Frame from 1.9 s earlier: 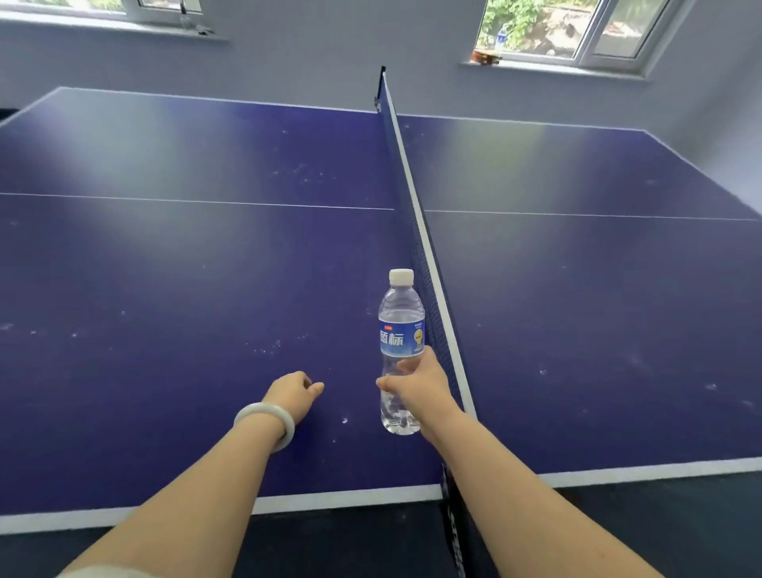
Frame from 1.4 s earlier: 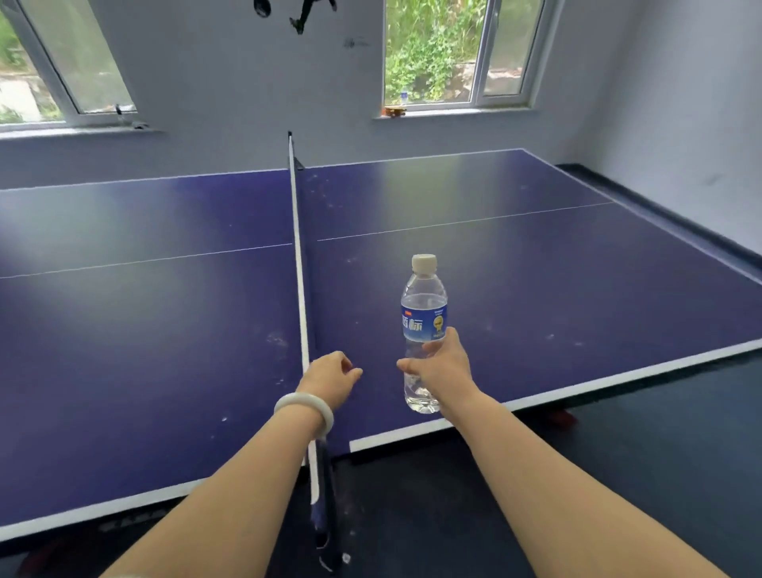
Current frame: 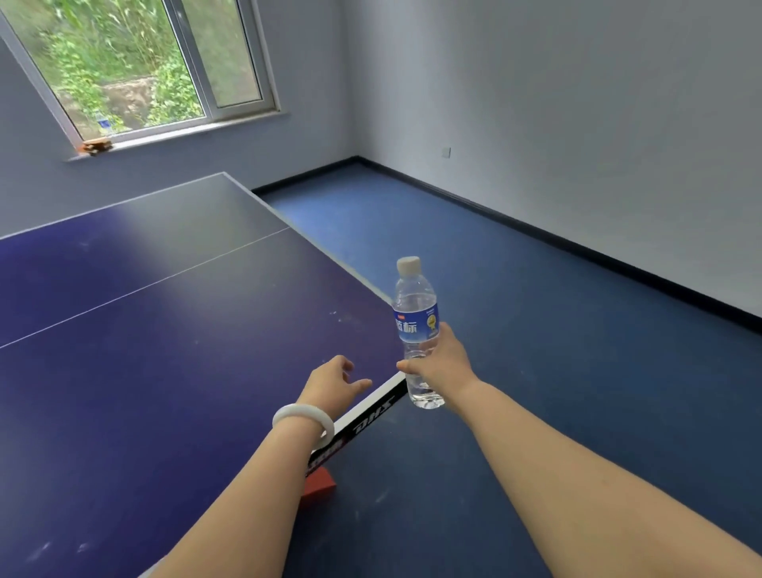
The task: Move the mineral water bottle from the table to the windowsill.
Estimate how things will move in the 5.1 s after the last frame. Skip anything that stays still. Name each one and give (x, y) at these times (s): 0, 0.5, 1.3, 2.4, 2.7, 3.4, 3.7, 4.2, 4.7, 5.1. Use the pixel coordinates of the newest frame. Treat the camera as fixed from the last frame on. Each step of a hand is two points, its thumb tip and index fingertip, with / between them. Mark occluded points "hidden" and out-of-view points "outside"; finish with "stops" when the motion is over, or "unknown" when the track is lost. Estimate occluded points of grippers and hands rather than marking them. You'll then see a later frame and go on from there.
clear water bottle with blue label: (418, 333) (474, 250) (398, 162) (287, 127) (259, 121) (186, 107) (157, 104) (127, 114) (114, 118) (114, 122)
left hand: (369, 380)/(351, 369) (426, 288)/(412, 289) (385, 188)/(375, 193) (273, 143)/(269, 147) (248, 136)/(245, 140) (174, 119)/(172, 122) (147, 114)/(145, 117) (112, 120)/(111, 123) (97, 125)/(95, 127) (99, 129)/(98, 131)
right hand: (396, 365)/(417, 334) (465, 270)/(473, 254) (398, 175)/(398, 167) (288, 134)/(287, 130) (260, 128)/(260, 126) (186, 115)/(187, 112) (158, 111)/(159, 108) (127, 121)/(128, 118) (112, 125)/(116, 122) (114, 129)/(115, 124)

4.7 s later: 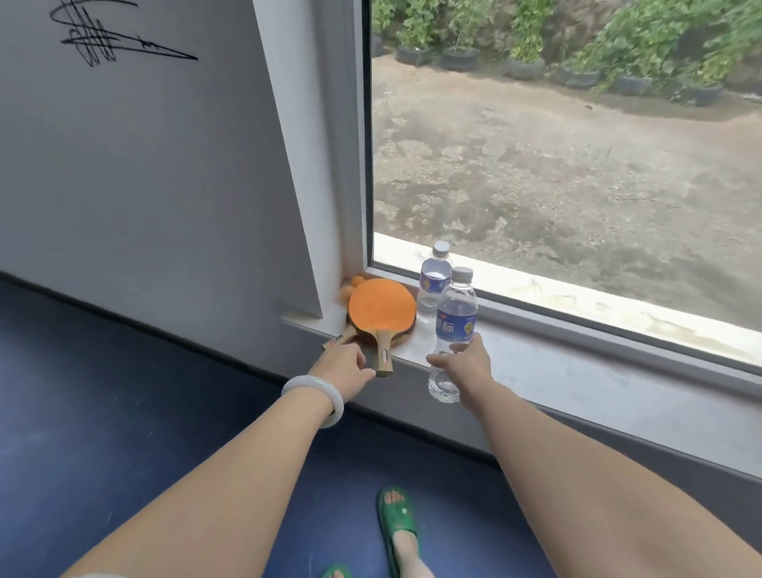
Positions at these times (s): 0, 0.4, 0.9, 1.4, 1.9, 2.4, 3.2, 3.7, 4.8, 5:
clear water bottle with blue label: (454, 333) (460, 294) (465, 289) (464, 294) (466, 295) (466, 295) hidden hidden hidden hidden
left hand: (370, 368)/(363, 363) (388, 333)/(382, 334) (389, 322)/(383, 320) (393, 326)/(385, 325) (397, 327)/(389, 324) (373, 319)/(366, 317) (15, 395)/(4, 400) outside outside outside
right hand: (427, 361)/(451, 341) (441, 315)/(457, 297) (446, 304)/(458, 289) (441, 308)/(458, 293) (442, 325)/(465, 320) (407, 316)/(411, 317) (71, 354)/(93, 334) outside outside outside

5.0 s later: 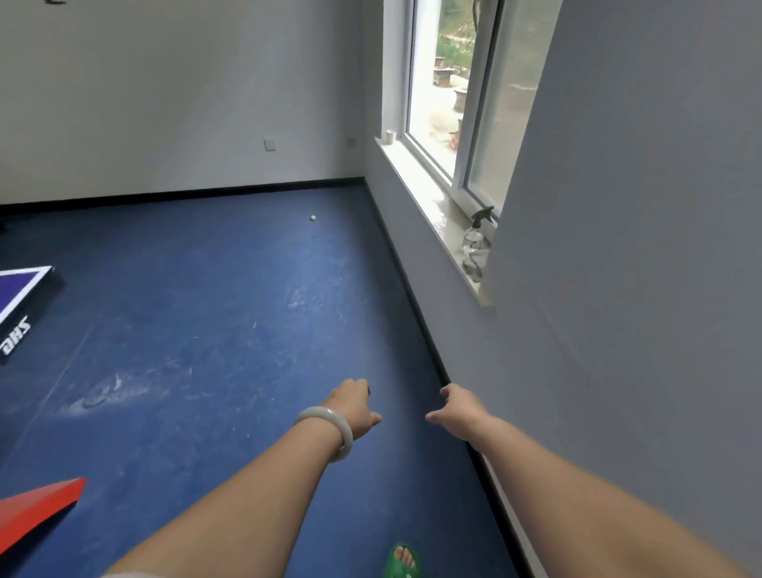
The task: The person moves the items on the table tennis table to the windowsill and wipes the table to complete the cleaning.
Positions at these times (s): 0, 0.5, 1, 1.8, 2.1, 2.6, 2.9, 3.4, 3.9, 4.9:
clear spray bottle with black trigger: (475, 234) (475, 234) (475, 234) (475, 234) (475, 234) (474, 234) (463, 232) (434, 223) (381, 217) (208, 341)
gray rag: (474, 267) (474, 267) (474, 267) (474, 267) (478, 266) (476, 269) (474, 269) (445, 260) (412, 233) (255, 316)
left hand: (379, 412)/(365, 391) (388, 295)/(379, 288) (411, 245)/(409, 244) (448, 240)/(448, 240) (463, 239)/(467, 230) (485, 236)/(482, 235) (474, 234)/(471, 234) (439, 223)/(447, 220) (394, 217)/(386, 216) (213, 326)/(214, 333)
right hand: (429, 416)/(443, 391) (435, 294)/(449, 294) (445, 253)/(458, 262) (468, 253)/(493, 253) (468, 259)/(488, 257) (473, 264)/(488, 260) (472, 265)/(484, 260) (452, 254)/(453, 254) (415, 227)/(412, 228) (238, 315)/(236, 312)

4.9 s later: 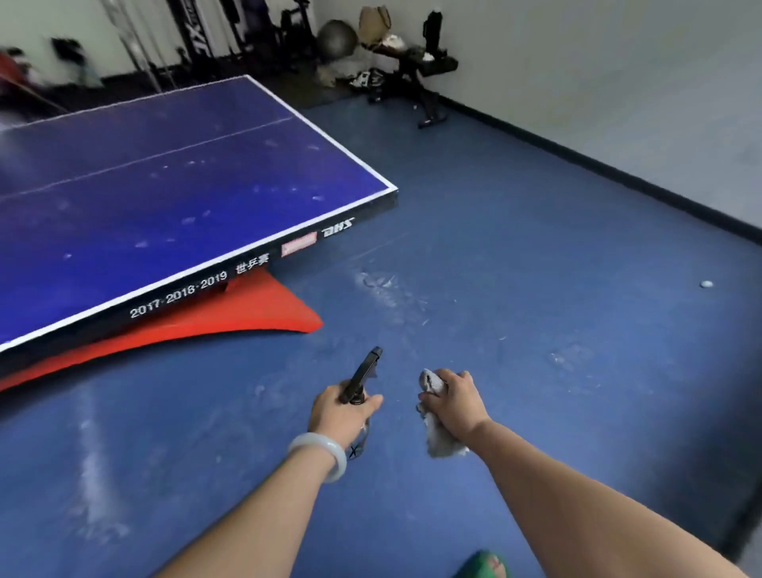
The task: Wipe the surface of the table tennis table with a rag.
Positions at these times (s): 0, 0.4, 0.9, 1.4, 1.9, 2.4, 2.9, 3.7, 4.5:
clear spray bottle with black trigger: (356, 408) (194, 441) (65, 439) outside outside outside outside outside outside
gray rag: (438, 417) (289, 413) (152, 378) (6, 358) outside outside outside outside outside
left hand: (378, 396)/(366, 408) (221, 420)/(199, 442) (88, 412)/(76, 436) outside outside outside outside outside outside
right hand: (423, 397)/(429, 388) (278, 404)/(275, 400) (143, 375)/(153, 377) outside outside outside outside outside outside

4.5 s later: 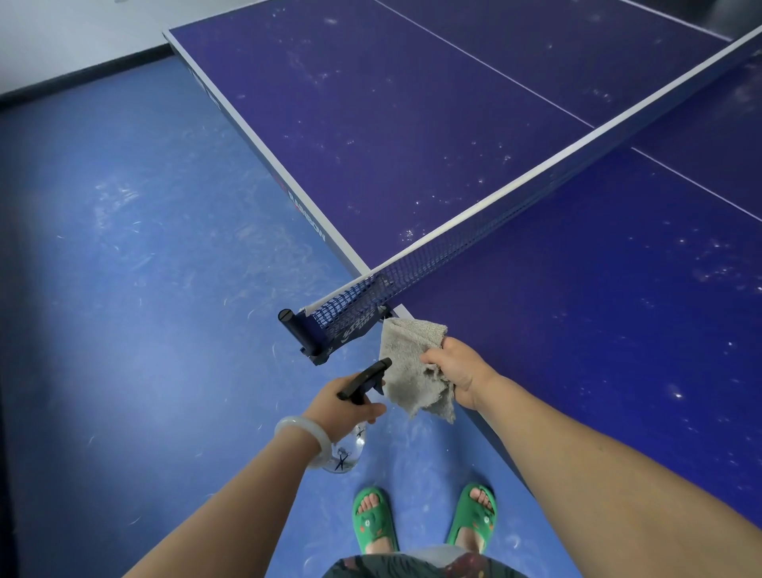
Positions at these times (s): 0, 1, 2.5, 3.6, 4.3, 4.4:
clear spray bottle with black trigger: (351, 414) (361, 417) (421, 284) (409, 290) (402, 304) (405, 303)
gray rag: (417, 366) (423, 357) (484, 267) (459, 299) (494, 302) (502, 276)
left hand: (382, 405)/(383, 392) (395, 410)/(399, 400) (439, 264)/(433, 259) (427, 274)/(422, 271) (421, 286)/(418, 273) (424, 284)/(421, 270)
right hand: (421, 365)/(409, 355) (430, 357)/(417, 344) (483, 275)/(465, 254) (433, 306)/(434, 272) (473, 305)/(474, 278) (477, 272)/(488, 248)

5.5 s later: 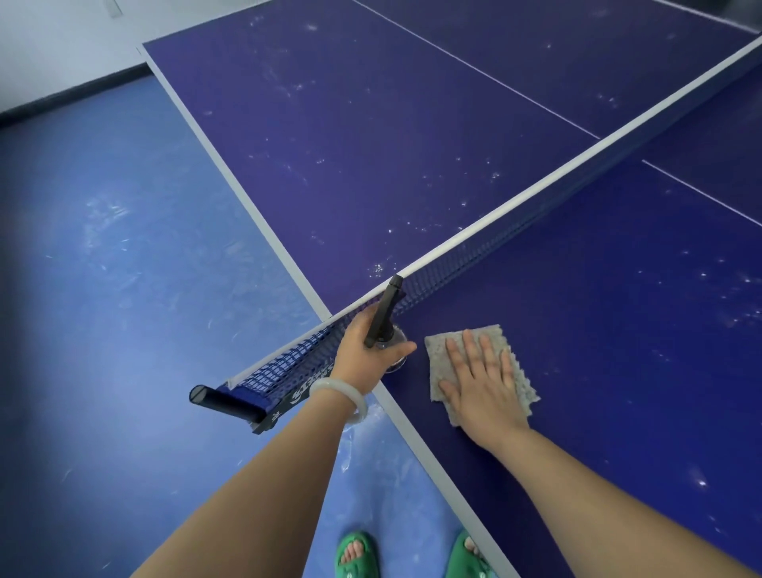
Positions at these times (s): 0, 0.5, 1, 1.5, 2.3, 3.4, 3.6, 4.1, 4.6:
gray rag: (479, 373) (512, 398) (545, 447) (597, 518) (612, 537) (617, 496) (610, 487) (583, 496) (571, 479)
left hand: (415, 342)/(401, 317) (423, 422)/(434, 388) (438, 431)/(430, 373) (460, 450)/(458, 381) (510, 466)/(502, 400) (549, 467)/(520, 375) (557, 470)/(520, 376) (535, 461)/(517, 376) (494, 440)/(463, 341)
right hand: (447, 377)/(457, 337) (476, 395)/(492, 356) (511, 436)/(536, 402) (560, 491)/(593, 466) (563, 512)/(616, 486) (654, 410)/(649, 404) (654, 415)/(672, 392) (561, 496)/(586, 459) (550, 449)/(556, 408)

